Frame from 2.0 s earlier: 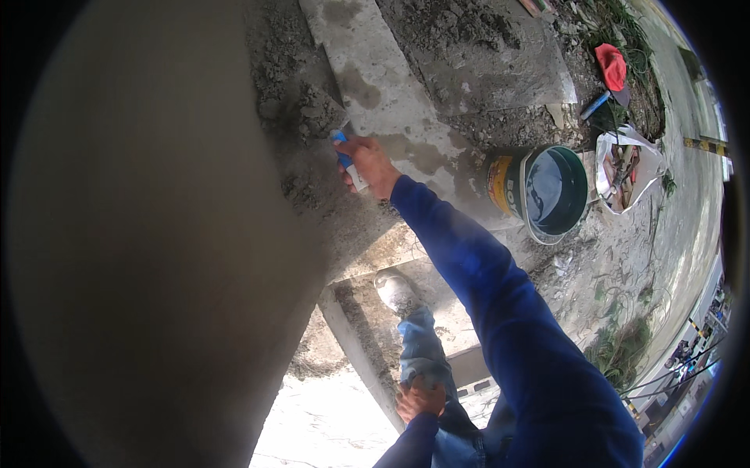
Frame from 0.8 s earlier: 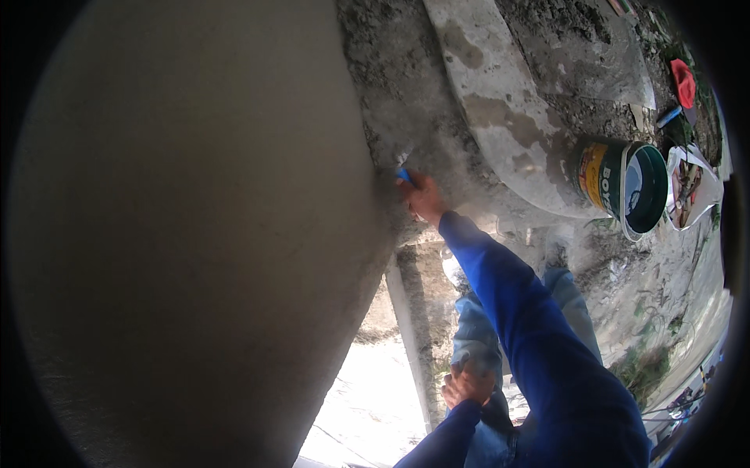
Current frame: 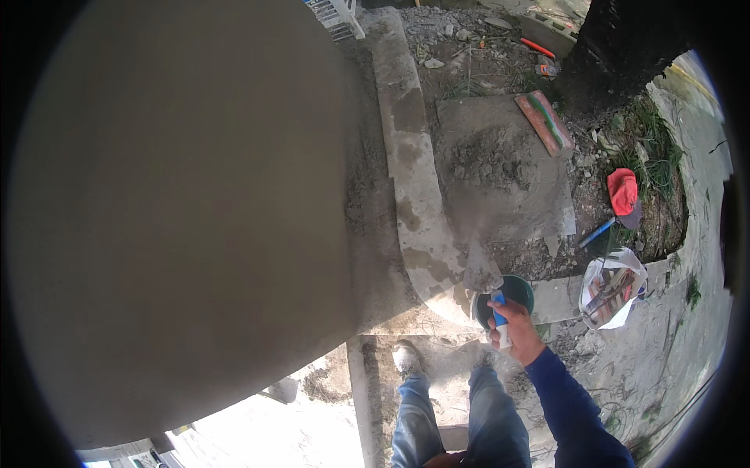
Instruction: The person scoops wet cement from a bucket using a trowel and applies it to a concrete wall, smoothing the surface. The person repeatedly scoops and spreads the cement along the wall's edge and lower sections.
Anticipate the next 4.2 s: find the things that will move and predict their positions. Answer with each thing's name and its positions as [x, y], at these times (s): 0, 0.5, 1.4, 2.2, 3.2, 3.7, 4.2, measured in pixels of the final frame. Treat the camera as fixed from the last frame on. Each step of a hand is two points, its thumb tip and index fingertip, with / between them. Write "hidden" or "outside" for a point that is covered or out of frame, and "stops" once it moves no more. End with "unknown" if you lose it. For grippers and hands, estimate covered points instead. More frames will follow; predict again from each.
metal trowel with blue and white handle: [490, 283] [536, 226] [531, 353] [517, 161] [406, 26] [411, 24] [408, 58]
left hand: [468, 452]/[470, 439] [452, 408]/[450, 394] [385, 382]/[397, 389] [363, 184]/[352, 223] outside outside outside
right hand: [497, 304]/[492, 307] [529, 247]/[539, 245] [511, 384]/[517, 394] [503, 188]/[510, 200] [413, 26]/[415, 30] [420, 13]/[416, 19] [412, 41]/[406, 48]

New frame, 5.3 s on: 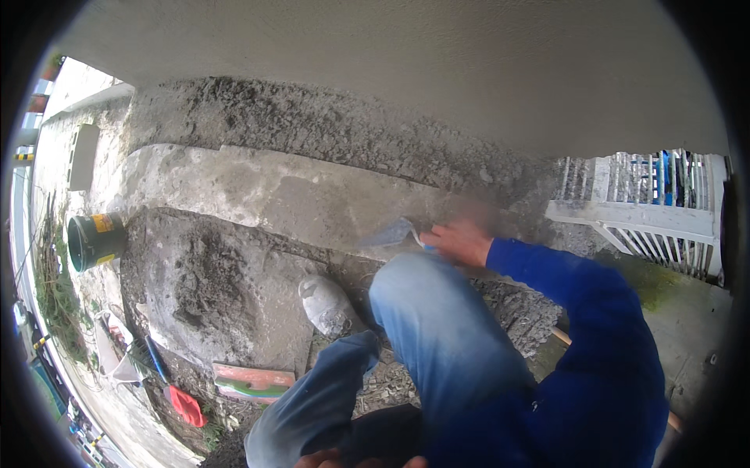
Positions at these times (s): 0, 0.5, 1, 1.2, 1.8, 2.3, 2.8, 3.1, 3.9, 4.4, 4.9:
metal trowel with blue and white handle: [405, 235] [495, 261] [527, 176] [510, 187] [498, 207] [467, 281] [449, 273] [498, 207] [460, 181] [391, 154] [323, 143]
left hand: outside/[418, 460] [338, 445]/[298, 401] [353, 382]/[326, 331] [362, 403]/[315, 347] [377, 443]/[325, 395] [367, 413]/[322, 356] [366, 419]/[327, 368] [382, 432]/[345, 380] [386, 430]/[349, 388] outside/[461, 459] outside
right hand: [444, 248]/[427, 237] [501, 285]/[501, 264] [528, 210]/[533, 198] [520, 217]/[522, 205] [519, 238]/[516, 226] [489, 300]/[485, 285] [471, 292]/[464, 276] [504, 237]/[505, 225] [471, 208]/[475, 203] [405, 185]/[414, 178] [338, 163]/[348, 156]

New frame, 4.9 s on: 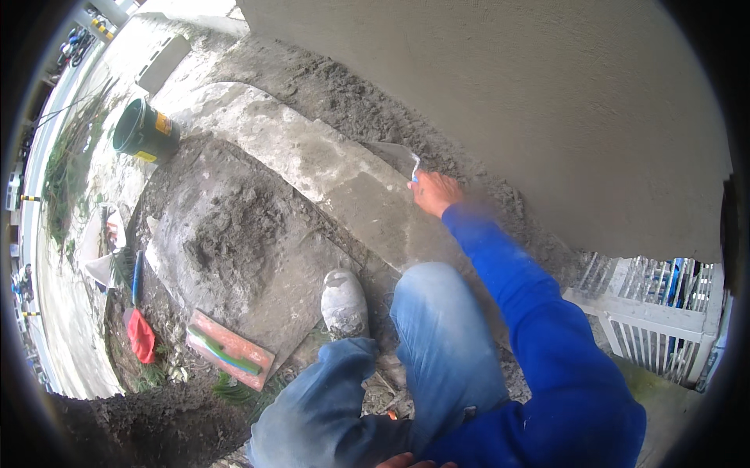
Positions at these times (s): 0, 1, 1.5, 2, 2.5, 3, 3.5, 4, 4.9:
metal trowel with blue and white handle: [405, 161] [425, 163] [540, 281] [518, 255] [538, 292] [544, 276] [543, 285] [543, 280] [558, 272]
left hand: outside outside outside/[421, 440] outside/[424, 442] [427, 449]/[453, 402] [457, 330]/[471, 287] [460, 312]/[471, 269] [471, 315]/[475, 269] [469, 337]/[485, 291]
right hand: [411, 183]/[420, 182] [417, 196]/[425, 201] [522, 266]/[521, 270] [497, 278]/[504, 273] [524, 300]/[521, 301] [526, 283]/[527, 283] [527, 293]/[528, 292] [526, 291]/[525, 291] [544, 299]/[548, 293]

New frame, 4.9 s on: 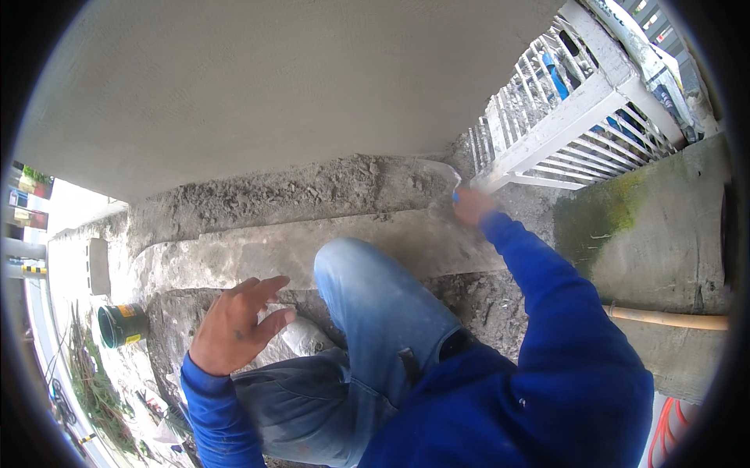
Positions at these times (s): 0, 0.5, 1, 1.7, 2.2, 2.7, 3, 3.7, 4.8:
metal trowel with blue and white handle: [450, 177] [431, 179] [417, 190] [434, 273] [470, 273] [447, 269] [448, 248] [355, 198] [304, 203]
left hand: [290, 317]/[282, 281] [292, 345]/[277, 304] [304, 365]/[285, 321] [279, 342]/[268, 307] [290, 320]/[283, 282] [290, 320]/[279, 284] [312, 347]/[287, 301] [355, 433]/[333, 389] [355, 452]/[333, 409]
right hand: [458, 207]/[459, 199] [449, 202]/[451, 191] [445, 201]/[439, 195] [464, 276]/[457, 268] [489, 290]/[486, 279] [471, 291]/[465, 283] [450, 270]/[451, 258] [342, 213]/[351, 207] [285, 227]/[293, 219]

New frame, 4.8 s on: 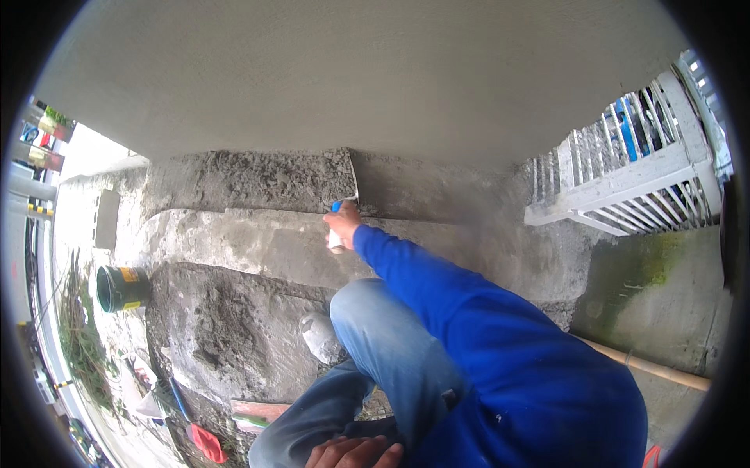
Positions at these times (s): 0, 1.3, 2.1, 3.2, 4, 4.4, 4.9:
metal trowel with blue and white handle: [349, 194] [438, 164] [398, 185] [398, 186] [316, 184] [237, 282] [236, 287]
left hand: outside/[397, 448] outside/[413, 456] outside/[424, 447] outside/[419, 456] outside outside outside
right hand: [325, 216]/[335, 209] [452, 192]/[455, 184] [416, 203]/[422, 196] [399, 183]/[411, 193] [307, 183]/[325, 187] [255, 295]/[263, 289] [247, 302]/[253, 298]

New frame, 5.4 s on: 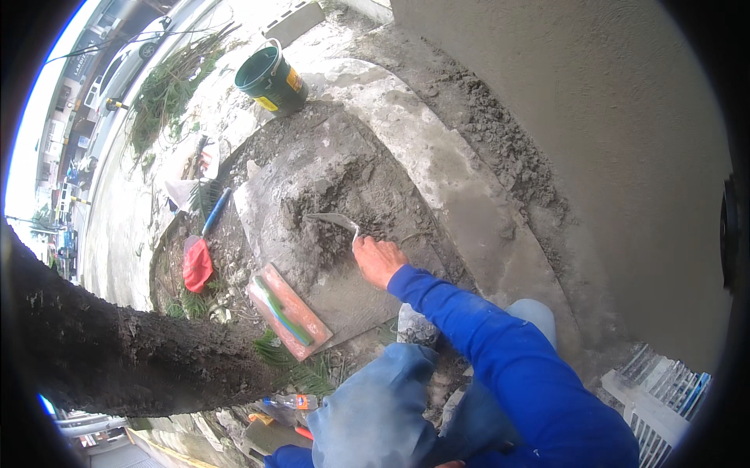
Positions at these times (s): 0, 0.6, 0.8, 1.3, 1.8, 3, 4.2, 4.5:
metal trowel with blue and white handle: [346, 225] [346, 200] [342, 199] [384, 164] [586, 268] [572, 255] [547, 204] [503, 193]
right hand: [366, 249]/[367, 238] [357, 229]/[357, 220] [362, 223]/[357, 207] [400, 200]/[403, 181] [588, 293]/[593, 292] [569, 300]/[576, 285] [557, 209]/[560, 215] [514, 202]/[519, 201]

